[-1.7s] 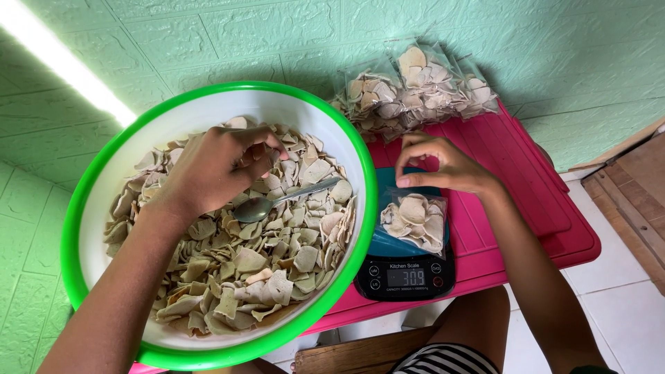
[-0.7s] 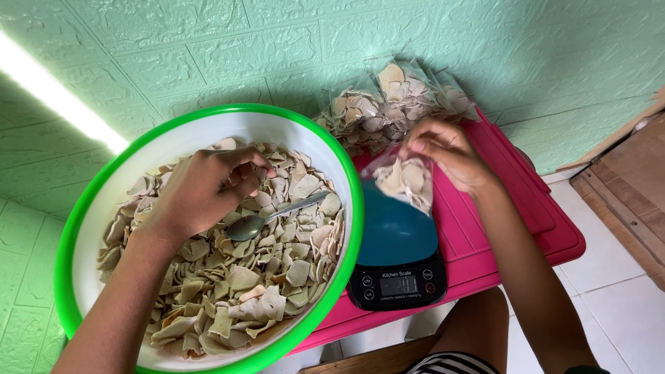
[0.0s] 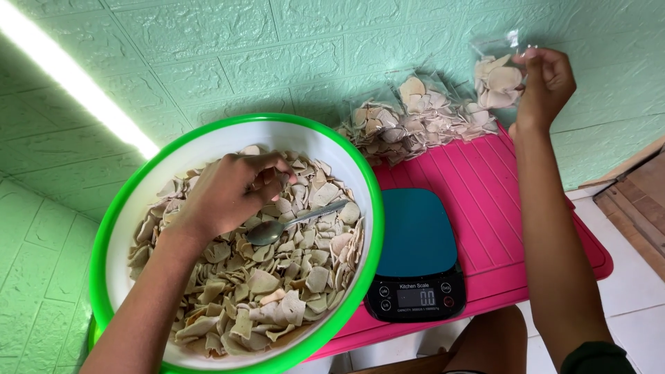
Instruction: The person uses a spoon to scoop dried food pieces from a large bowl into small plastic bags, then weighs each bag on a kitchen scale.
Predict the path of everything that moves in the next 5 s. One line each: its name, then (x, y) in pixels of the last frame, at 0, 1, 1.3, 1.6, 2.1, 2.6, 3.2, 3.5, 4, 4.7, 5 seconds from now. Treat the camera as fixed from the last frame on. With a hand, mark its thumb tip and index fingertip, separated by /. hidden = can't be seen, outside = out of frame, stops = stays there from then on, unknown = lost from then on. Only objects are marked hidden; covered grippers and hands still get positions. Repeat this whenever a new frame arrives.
small clear bag packed with dried chips: (498, 78) (472, 98) (457, 102) stops
small clear open plastic bag: hidden hidden hidden hidden hidden hidden hidden hidden (103, 315) (70, 323) (62, 334)
left hand: (278, 181)/(291, 178) (286, 181)/(289, 183) (284, 179)/(288, 177) (234, 136)/(249, 140) outside (199, 262)/(193, 251) (169, 305)/(136, 298) (169, 306)/(145, 308) (130, 311)/(82, 325) (38, 326)/(56, 312) (50, 329)/(61, 336)
right hand: (531, 50)/(531, 54) (500, 72)/(492, 72) (554, 80)/(536, 70) (577, 87)/(561, 75) (79, 265)/(87, 287) outside (72, 281)/(89, 286) (51, 288)/(73, 292) (66, 297)/(89, 291) (71, 306)/(54, 311) (42, 326)/(50, 320)

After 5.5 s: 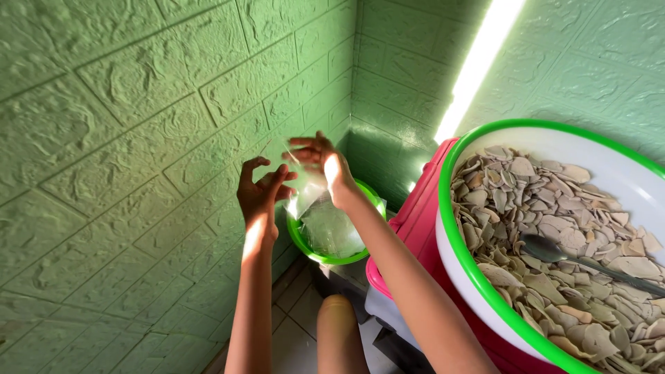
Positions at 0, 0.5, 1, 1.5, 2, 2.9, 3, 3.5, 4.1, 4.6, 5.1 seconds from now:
small clear open plastic bag: (299, 175) (356, 194) outside outside outside outside outside (641, 83) outside outside outside
metal spoon: (584, 263) (584, 263) (584, 263) (584, 263) (584, 263) (584, 263) (584, 263) (563, 235) (568, 184) (588, 213) (569, 216)
left hand: (285, 165)/(269, 163) (326, 149)/(326, 152) outside outside outside outside outside (596, 7)/(580, 68) (663, 22)/(625, 82) outside/(638, 88) outside/(637, 90)
right hand: (320, 132)/(288, 137) (352, 214)/(340, 151) outside outside outside outside outside (625, 247)/(623, 251) (642, 198)/(605, 182) (661, 223)/(607, 211) outside/(595, 218)

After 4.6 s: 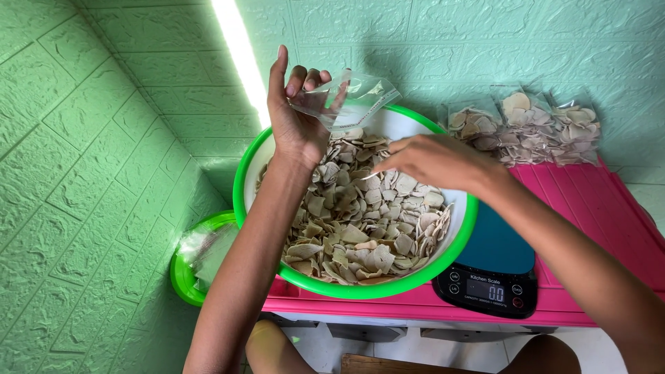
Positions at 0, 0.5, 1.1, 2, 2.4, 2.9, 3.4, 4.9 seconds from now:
small clear open plastic bag: (346, 100) (348, 102) (352, 106) (312, 92) (307, 110) (308, 115) (311, 121) (335, 111)
metal spoon: (368, 177) (355, 185) (383, 176) (390, 188) (392, 188) (380, 195) (372, 203) (343, 105)
left hand: (282, 51)/(293, 95) (288, 54)/(295, 95) (294, 56)/(299, 95) (259, 54)/(263, 79) (258, 71)/(261, 92) (254, 71)/(254, 97) (260, 74)/(262, 105) (312, 89)/(318, 96)
right hand: (405, 166)/(374, 171) (414, 169)/(370, 179) (421, 162)/(397, 168) (407, 176)/(406, 191) (404, 178)/(409, 193) (397, 185)/(400, 201) (391, 193)/(390, 207) (378, 95)/(371, 123)

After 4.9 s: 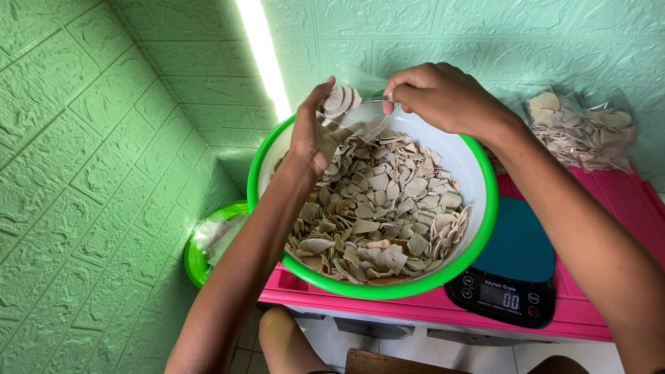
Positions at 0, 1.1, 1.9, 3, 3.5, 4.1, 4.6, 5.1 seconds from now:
small clear open plastic bag: (353, 107) (351, 114) (327, 105) (338, 120) (338, 120) (340, 120) (336, 121) (330, 119)
metal spoon: (364, 101) (385, 96) (402, 162) (389, 189) (381, 191) (379, 197) (379, 197) (378, 192)
left hand: (332, 84)/(337, 91) (325, 97)/(336, 114) (282, 92)/(308, 84) (295, 95)/(321, 94) (296, 93)/(324, 90) (297, 95)/(324, 91) (291, 96)/(319, 90) (291, 93)/(319, 85)
right hand: (400, 91)/(390, 120) (414, 102)/(405, 100) (419, 156)/(421, 156) (397, 197)/(397, 196) (390, 196)/(394, 192) (378, 204)/(384, 204) (379, 200)/(387, 200) (381, 193)/(383, 194)

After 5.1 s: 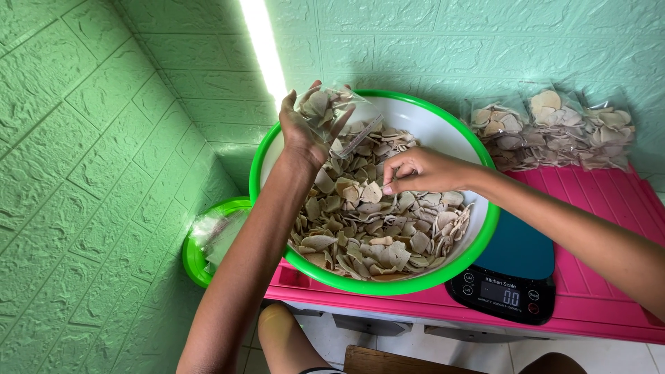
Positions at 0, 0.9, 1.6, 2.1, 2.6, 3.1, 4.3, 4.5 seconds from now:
metal spoon: (380, 189) (413, 122) (369, 112) (364, 101) (383, 105) (362, 114) (400, 163) (395, 167)
left hand: (293, 89)/(322, 81) (290, 99)/(315, 88) (310, 101)/(330, 116) (298, 102)/(321, 112) (297, 99)/(322, 105) (300, 98)/(317, 106) (300, 99)/(326, 100) (299, 101)/(328, 100)
right hand: (384, 191)/(385, 191) (429, 122)/(428, 129) (384, 112)/(377, 107) (394, 73)/(385, 87) (415, 54)/(405, 87) (373, 100)/(373, 119) (397, 128)/(400, 153) (394, 133)/(397, 156)

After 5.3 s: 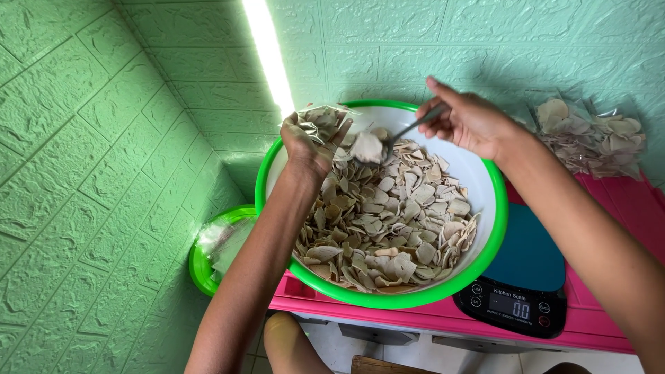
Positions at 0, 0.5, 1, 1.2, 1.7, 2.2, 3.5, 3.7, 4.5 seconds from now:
small clear open plastic bag: (325, 127) (333, 126) (330, 122) (330, 102) (331, 118) (328, 117) (335, 127) (344, 134) (371, 150)
metal spoon: (400, 134) (371, 122) (410, 127) (414, 144) (396, 158) (391, 176) (395, 158) (407, 144) (408, 133)
left hand: (295, 116)/(309, 107) (298, 113)/(325, 113) (297, 108)/(315, 123) (294, 86)/(320, 97) (321, 95)/(333, 93) (319, 97)/(324, 104) (306, 112)/(328, 108) (317, 112)/(319, 117) (350, 130)/(382, 131)
right hand: (430, 80)/(419, 114) (400, 74)/(392, 106) (445, 58)/(433, 97) (441, 78)/(427, 115) (390, 122)/(394, 147) (383, 141)/(389, 168) (405, 102)/(401, 139) (429, 78)/(416, 122) (451, 72)/(437, 108)

